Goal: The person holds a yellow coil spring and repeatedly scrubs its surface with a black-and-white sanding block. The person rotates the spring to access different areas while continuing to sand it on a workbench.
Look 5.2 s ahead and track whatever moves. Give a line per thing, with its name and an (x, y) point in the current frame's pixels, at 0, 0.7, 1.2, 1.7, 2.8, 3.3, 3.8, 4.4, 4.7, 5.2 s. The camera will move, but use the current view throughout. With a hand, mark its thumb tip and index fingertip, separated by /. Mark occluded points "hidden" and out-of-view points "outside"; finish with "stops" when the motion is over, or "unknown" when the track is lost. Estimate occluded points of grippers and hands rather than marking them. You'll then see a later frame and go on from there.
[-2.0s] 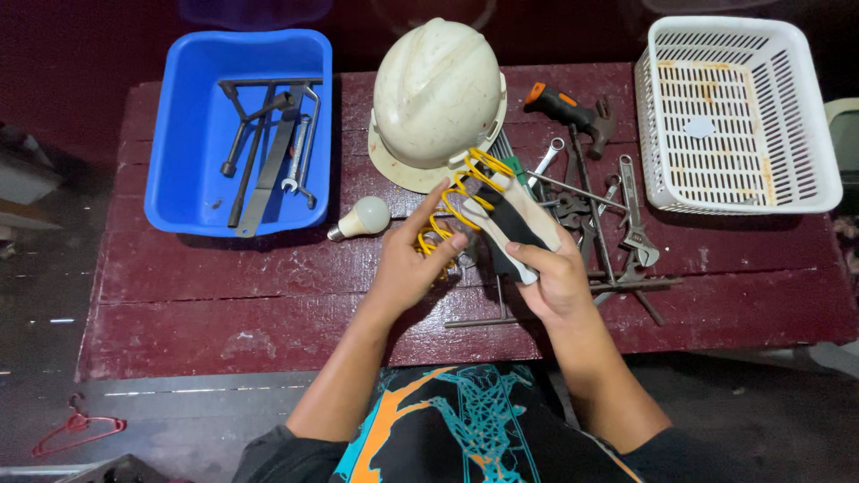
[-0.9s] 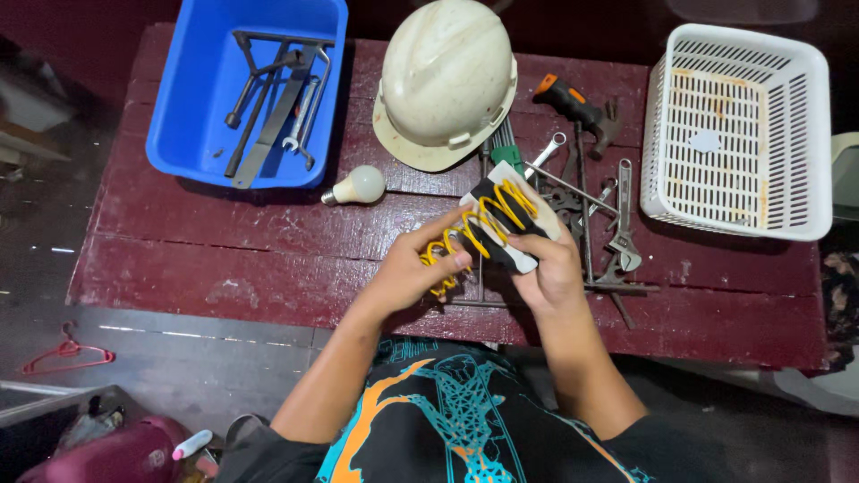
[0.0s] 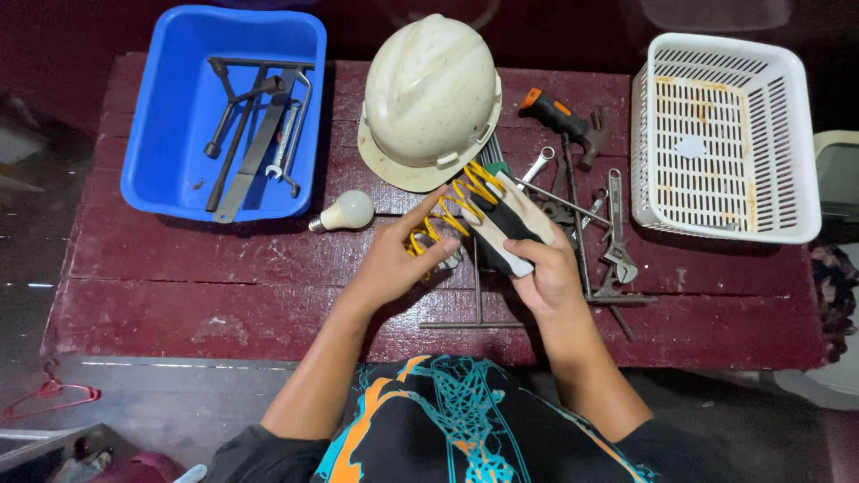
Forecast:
yellow coil spring: (455, 215) (461, 212) (447, 199) (432, 205) (435, 215) (432, 207) (438, 206) (443, 217) (440, 216) (447, 210)
black-and-white sanding pad: (510, 224) (510, 223) (499, 222) (467, 249) (442, 220) (470, 238) (469, 243) (495, 213) (456, 232) (517, 204)
left hand: (453, 249)/(445, 188) (459, 254)/(450, 191) (441, 233)/(429, 180) (420, 215)/(422, 168) (417, 207)/(435, 171) (424, 209)/(424, 159) (437, 223)/(431, 166) (437, 223)/(435, 174) (429, 217)/(432, 176) (433, 212)/(437, 170)
right hand: (507, 244)/(500, 193) (506, 246)/(503, 193) (493, 245)/(503, 191) (478, 271)/(459, 239) (451, 236)/(427, 212) (477, 259)/(467, 228) (461, 258)/(461, 212) (488, 226)/(495, 182) (464, 248)/(452, 205) (521, 221)/(522, 171)

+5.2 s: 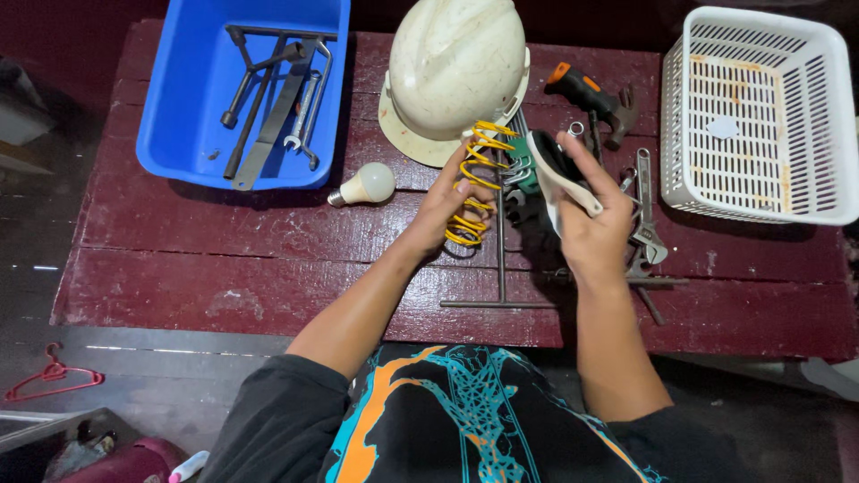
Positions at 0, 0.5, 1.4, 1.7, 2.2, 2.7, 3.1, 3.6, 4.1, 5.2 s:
yellow coil spring: (479, 182) (463, 177) (457, 176) (447, 178) (466, 182) (469, 168) (451, 174) (466, 179) (471, 186) (471, 185)
black-and-white sanding pad: (558, 174) (477, 232) (534, 184) (459, 229) (495, 228) (513, 200) (501, 215) (483, 226) (500, 220) (500, 215)
left hand: (466, 182)/(469, 142) (447, 171)/(453, 135) (445, 180)/(452, 139) (437, 173)/(442, 135) (461, 175)/(448, 137) (459, 156)/(455, 116) (435, 156)/(450, 128) (449, 159)/(455, 134) (465, 173)/(475, 151) (473, 162)/(470, 127)
right hand: (561, 193)/(567, 139) (496, 256)/(466, 224) (540, 203)/(529, 161) (475, 249)/(449, 216) (492, 239)/(489, 197) (513, 227)/(508, 182) (512, 230)/(493, 191) (495, 239)/(481, 206) (504, 239)/(497, 199) (505, 234)/(499, 195)

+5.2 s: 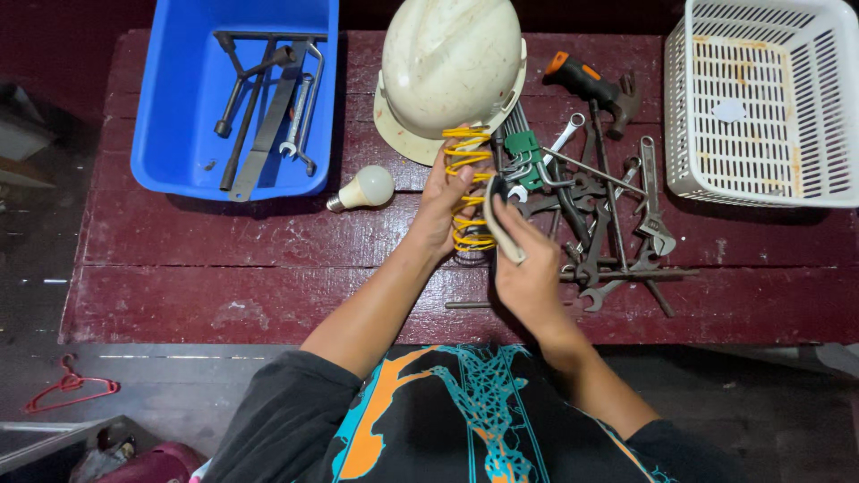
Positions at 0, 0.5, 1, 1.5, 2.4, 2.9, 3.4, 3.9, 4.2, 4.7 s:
yellow coil spring: (470, 189) (483, 200) (474, 199) (475, 217) (480, 211) (478, 202) (459, 209) (457, 213) (468, 223) (453, 207)
black-and-white sanding pad: (501, 219) (544, 186) (514, 195) (494, 195) (504, 179) (525, 166) (500, 194) (462, 216) (486, 181) (475, 258)
left hand: (470, 166)/(466, 130) (457, 164)/(487, 150) (451, 175)/(474, 143) (464, 179)/(471, 137) (455, 170)/(478, 150) (440, 158)/(483, 156) (432, 151)/(476, 163) (435, 156)/(469, 165) (448, 163)/(479, 180) (422, 149)/(455, 152)
right hand: (506, 237)/(498, 198) (551, 198)/(550, 158) (527, 207)/(516, 171) (510, 212)/(486, 177) (524, 205)/(500, 159) (547, 189)/(526, 142) (528, 207)/(496, 178) (492, 243)/(454, 214) (503, 197)/(482, 158) (513, 281)/(464, 262)

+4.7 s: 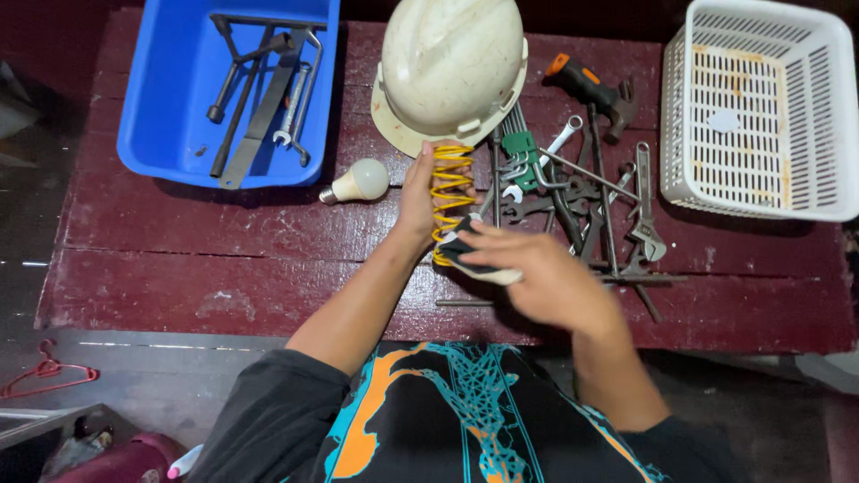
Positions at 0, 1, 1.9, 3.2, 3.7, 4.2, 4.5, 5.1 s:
yellow coil spring: (452, 203) (456, 165) (509, 160) (483, 167) (483, 170) (496, 170) (517, 172) (487, 170)
black-and-white sanding pad: (475, 254) (516, 236) (572, 204) (544, 174) (559, 173) (551, 186) (556, 183) (537, 193)
left hand: (423, 144)/(456, 147) (398, 136)/(428, 117) (501, 201)/(479, 167) (438, 179)/(479, 163) (439, 179)/(474, 155) (458, 181)/(479, 163) (497, 205)/(487, 170) (452, 176)/(457, 175)
right hand: (512, 278)/(464, 258) (515, 243)/(505, 190) (566, 211)/(567, 161) (530, 188)/(573, 143) (536, 186)/(555, 151) (538, 210)/(560, 133) (552, 205)/(553, 150) (540, 210)/(535, 158)

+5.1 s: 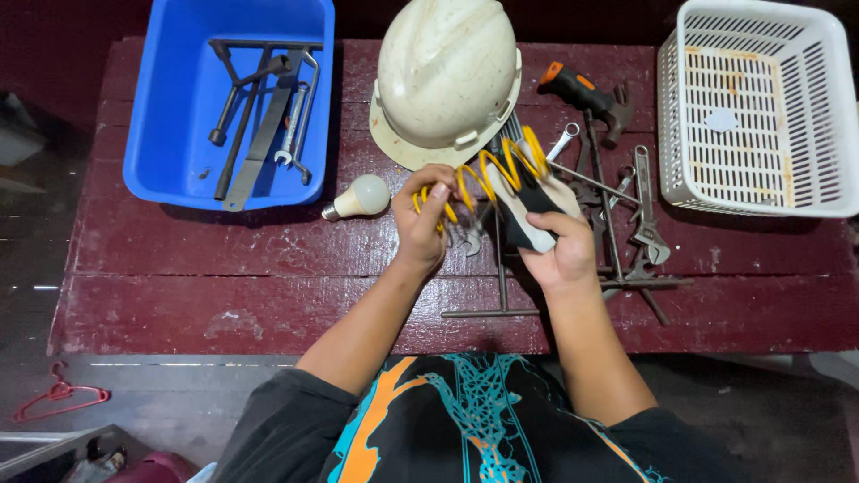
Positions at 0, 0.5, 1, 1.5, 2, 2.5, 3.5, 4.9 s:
yellow coil spring: (481, 180) (483, 181) (475, 193) (482, 195) (481, 200) (456, 176) (458, 181) (463, 176)
black-and-white sanding pad: (532, 201) (528, 187) (520, 195) (518, 197) (518, 203) (556, 188) (433, 256) (486, 221)
left hand: (446, 186)/(451, 185) (439, 181)/(450, 186) (421, 179)/(437, 200) (436, 171)/(444, 197) (431, 177)/(443, 204) (400, 171)/(418, 188) (404, 177)/(424, 197) (398, 163)/(431, 188)
right hand: (535, 218)/(529, 165) (532, 208)/(524, 152) (520, 223)/(508, 158) (519, 222)/(511, 156) (521, 227)/(512, 163) (548, 215)/(571, 148) (454, 270)/(425, 236) (512, 225)/(493, 196)

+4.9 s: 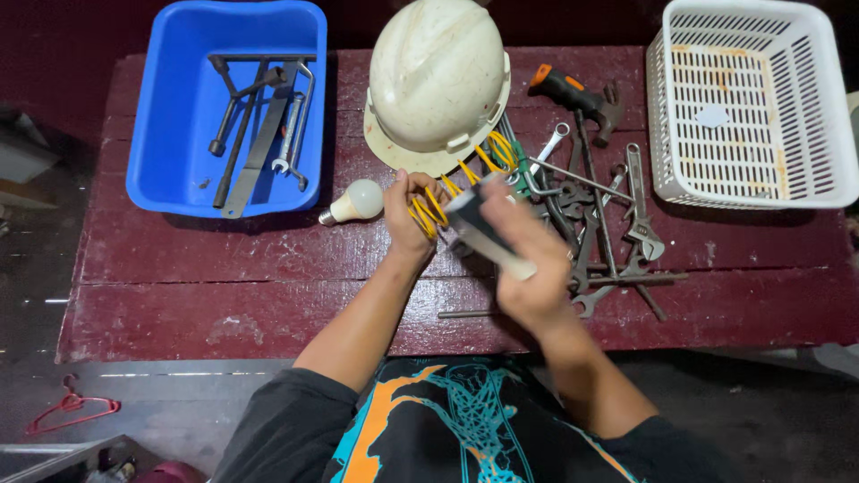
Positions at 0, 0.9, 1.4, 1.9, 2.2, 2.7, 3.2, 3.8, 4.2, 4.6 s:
yellow coil spring: (462, 182) (476, 198) (474, 206) (474, 199) (472, 192) (473, 207) (474, 208) (473, 201) (471, 187) (476, 194)
black-and-white sanding pad: (483, 227) (472, 207) (516, 184) (524, 190) (455, 232) (503, 189) (525, 187) (516, 196) (453, 248) (526, 209)
left hand: (397, 171)/(431, 195) (413, 188)/(435, 164) (413, 193)/(437, 153) (408, 190)/(437, 154) (407, 190)/(437, 155) (414, 195)/(446, 164) (413, 195)/(446, 165) (405, 193)/(440, 164) (397, 190)/(439, 171) (389, 171)/(450, 178)
right hand: (509, 231)/(489, 203) (476, 215)/(466, 183) (525, 203)/(505, 162) (541, 199)/(520, 162) (473, 246)/(446, 218) (521, 209)/(500, 161) (544, 205)/(522, 157) (534, 212)/(509, 173) (483, 260)/(450, 231) (538, 226)/(536, 168)

